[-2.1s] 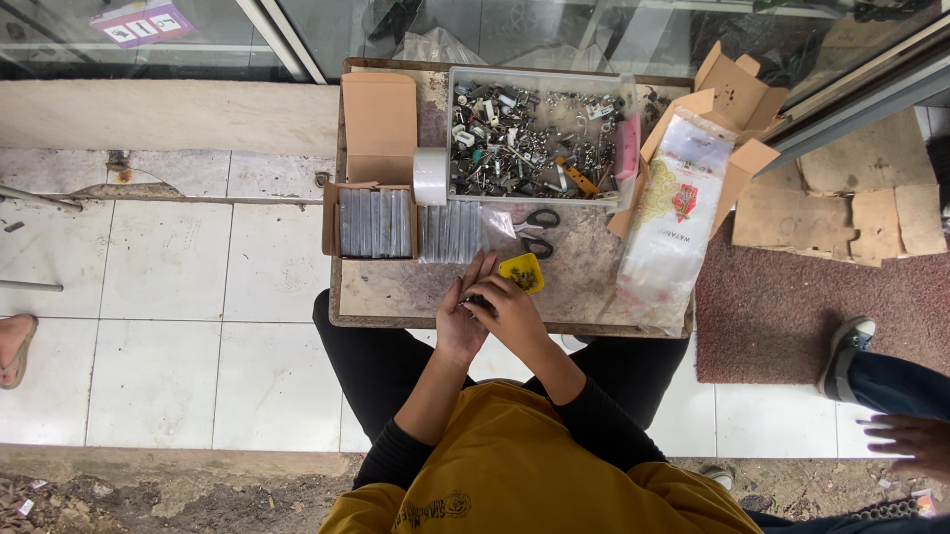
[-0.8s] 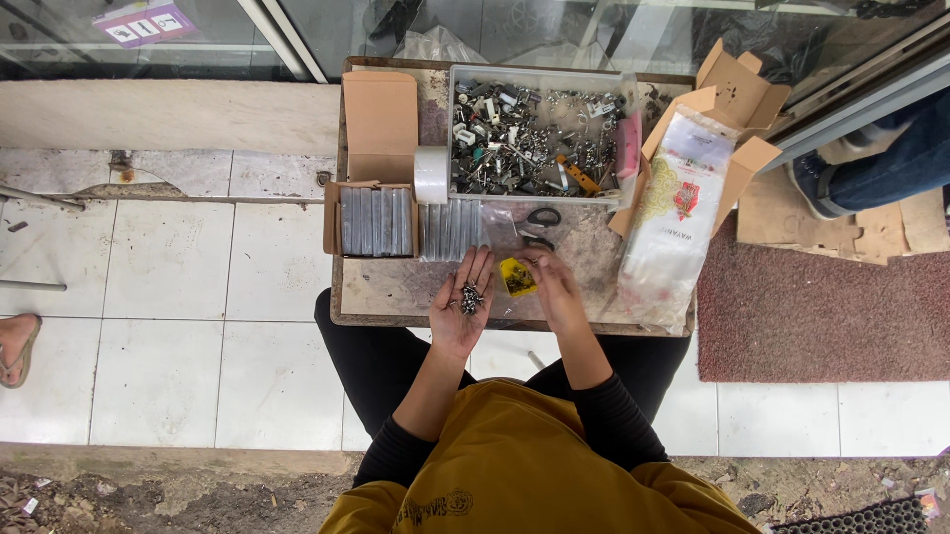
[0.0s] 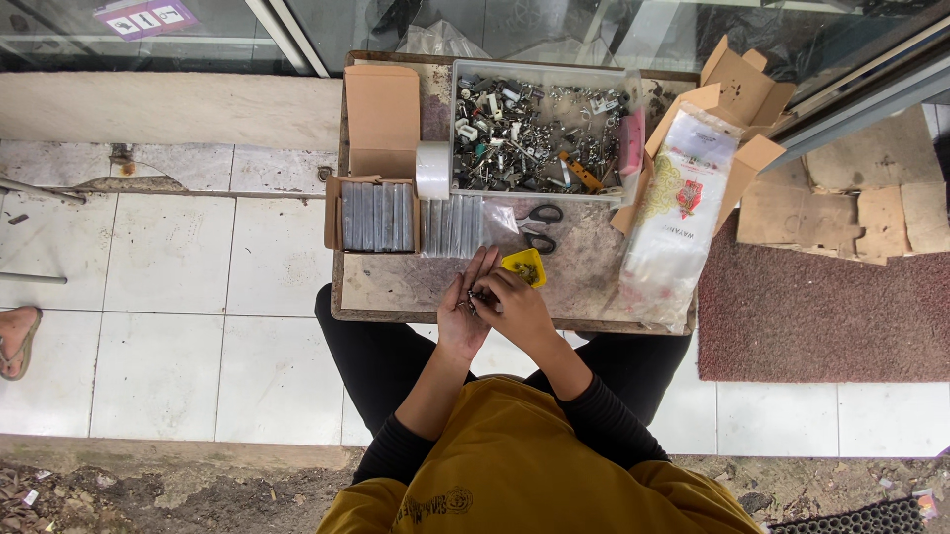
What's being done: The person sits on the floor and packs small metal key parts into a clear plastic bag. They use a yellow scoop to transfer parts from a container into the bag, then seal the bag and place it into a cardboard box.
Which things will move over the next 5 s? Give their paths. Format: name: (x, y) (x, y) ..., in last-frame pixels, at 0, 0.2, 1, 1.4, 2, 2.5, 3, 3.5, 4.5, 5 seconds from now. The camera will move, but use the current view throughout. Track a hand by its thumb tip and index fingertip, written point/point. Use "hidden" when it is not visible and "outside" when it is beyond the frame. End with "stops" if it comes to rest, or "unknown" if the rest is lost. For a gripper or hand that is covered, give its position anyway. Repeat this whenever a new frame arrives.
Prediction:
right hand: (472, 296)/(478, 288) (473, 297)/(479, 289) (474, 297)/(475, 292) (524, 270)/(518, 256) (494, 276)/(487, 270) (478, 294)/(481, 285) (479, 293)/(480, 284) (474, 287)/(481, 280) (490, 299)/(488, 284) (497, 286)/(489, 273)

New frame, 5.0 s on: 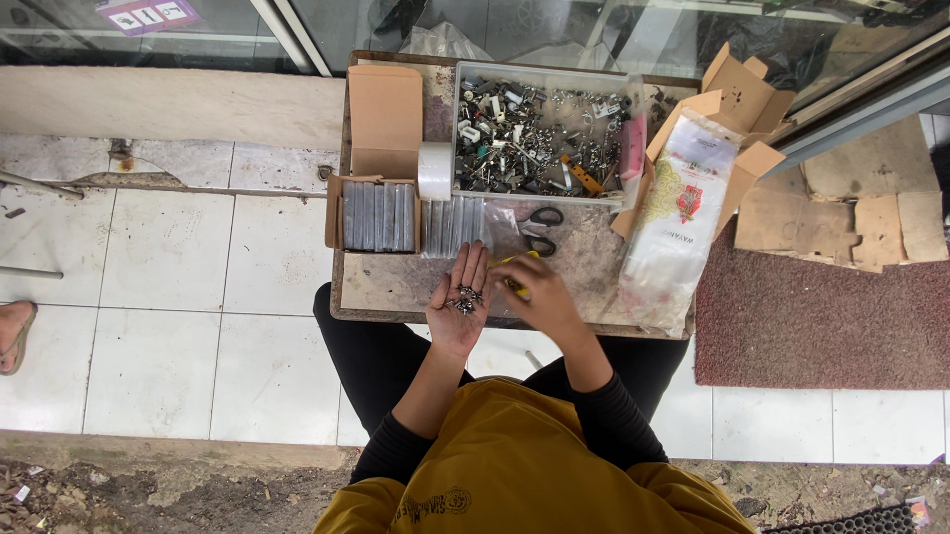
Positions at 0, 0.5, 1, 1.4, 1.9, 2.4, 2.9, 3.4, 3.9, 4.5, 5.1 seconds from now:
right hand: (495, 287)/(488, 274) (471, 302)/(468, 288) (474, 296)/(473, 289) (481, 288)/(478, 282) (481, 294)/(479, 289) (517, 275)/(516, 271) (485, 295)/(482, 289) (488, 301)/(490, 294) (493, 300)/(488, 288) (514, 279)/(512, 273) (485, 289)/(487, 283)

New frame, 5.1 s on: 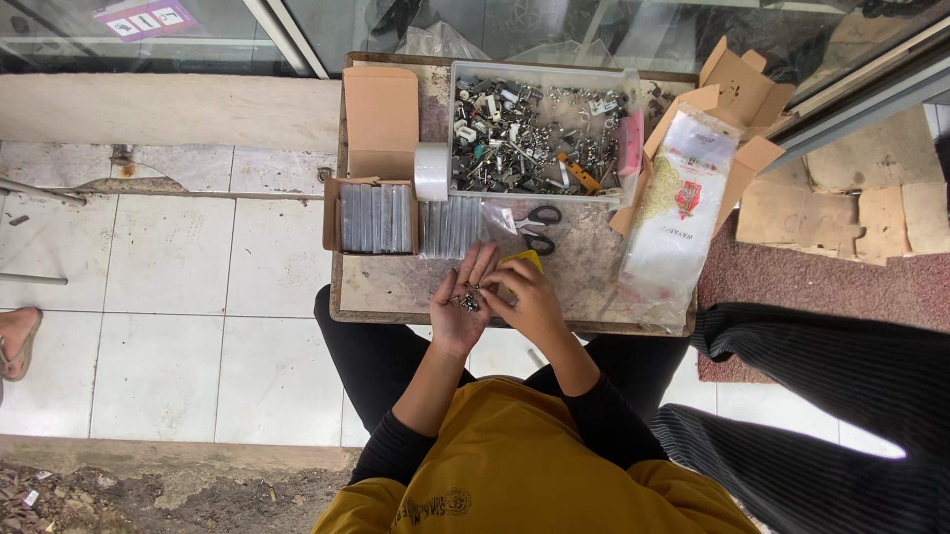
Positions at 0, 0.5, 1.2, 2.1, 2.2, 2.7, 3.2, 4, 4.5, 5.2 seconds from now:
right hand: (484, 289)/(486, 283) (481, 292)/(482, 288) (512, 270)/(510, 256) (502, 273)/(499, 262) (528, 270)/(520, 244) (521, 267)/(510, 264) (469, 306)/(469, 297) (466, 312)/(464, 302) (486, 292)/(483, 279) (507, 279)/(498, 266)

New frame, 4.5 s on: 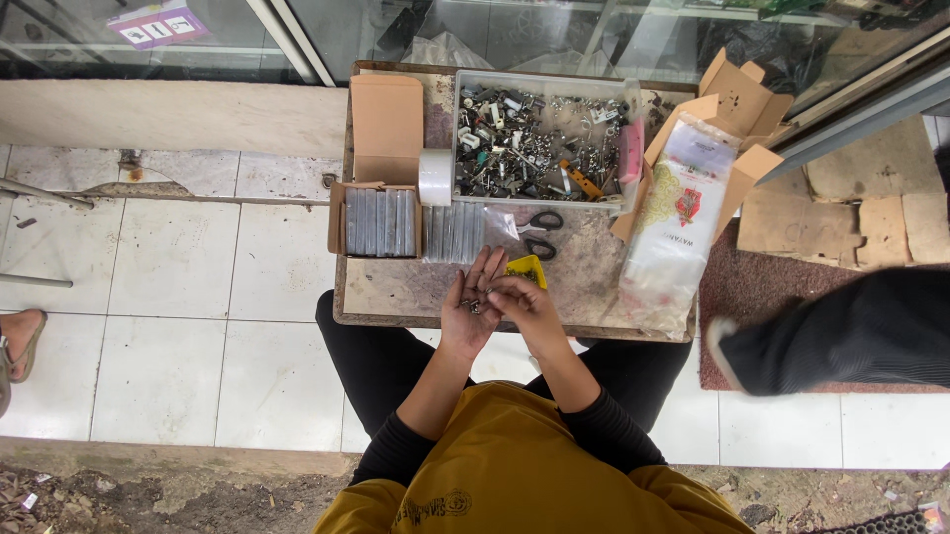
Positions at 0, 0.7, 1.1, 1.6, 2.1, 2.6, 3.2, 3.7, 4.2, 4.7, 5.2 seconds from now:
right hand: (489, 295)/(486, 283) (510, 282)/(500, 270) (472, 307)/(476, 299) (488, 299)/(488, 292) (493, 292)/(488, 279) (516, 282)/(510, 277) (500, 281)/(496, 280) (470, 306)/(475, 300) (545, 274)/(539, 259) (483, 294)/(486, 286) (484, 294)/(486, 289)

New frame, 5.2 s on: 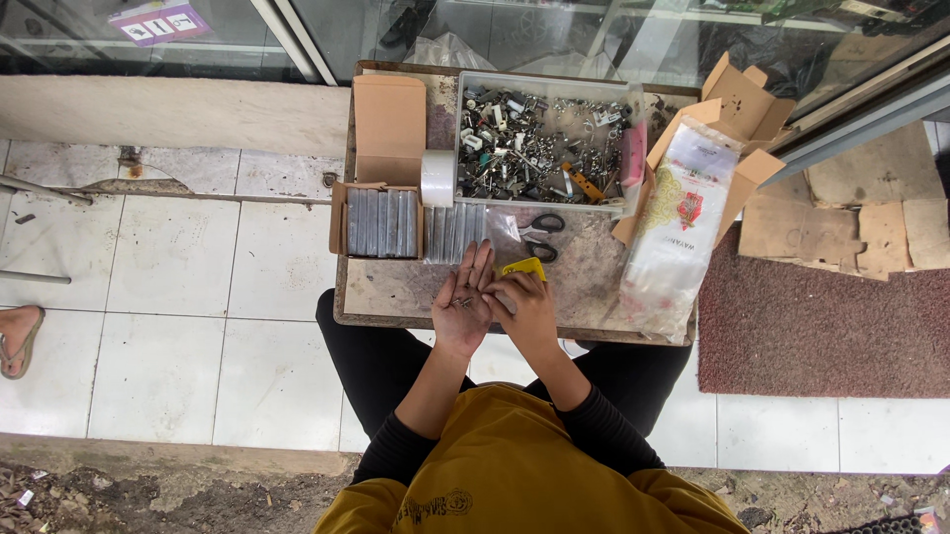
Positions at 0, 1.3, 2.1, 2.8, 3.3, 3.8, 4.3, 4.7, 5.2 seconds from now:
small yellow plastic scoop: (522, 271) (522, 271) (522, 271) (522, 271) (522, 271) (522, 271) (522, 271) (522, 271) (583, 259)
clear plastic bag: (506, 246) (506, 246) (506, 246) (506, 246) (506, 246) (506, 246) (506, 246) (505, 263) (503, 271)
left hand: (451, 274)/(473, 244) (448, 273)/(470, 244) (460, 272)/(486, 246) (455, 272)/(472, 253) (463, 280)/(473, 251) (451, 272)/(476, 245) (450, 275)/(475, 251) (495, 306)/(488, 276) (510, 322)/(505, 307)
right hand: (486, 295)/(488, 290) (537, 262)/(516, 268) (480, 288)/(487, 283) (553, 272)/(547, 264) (506, 277)/(499, 270) (476, 307)/(473, 300) (486, 296)/(485, 287) (536, 262)/(529, 227) (568, 271)/(593, 230)

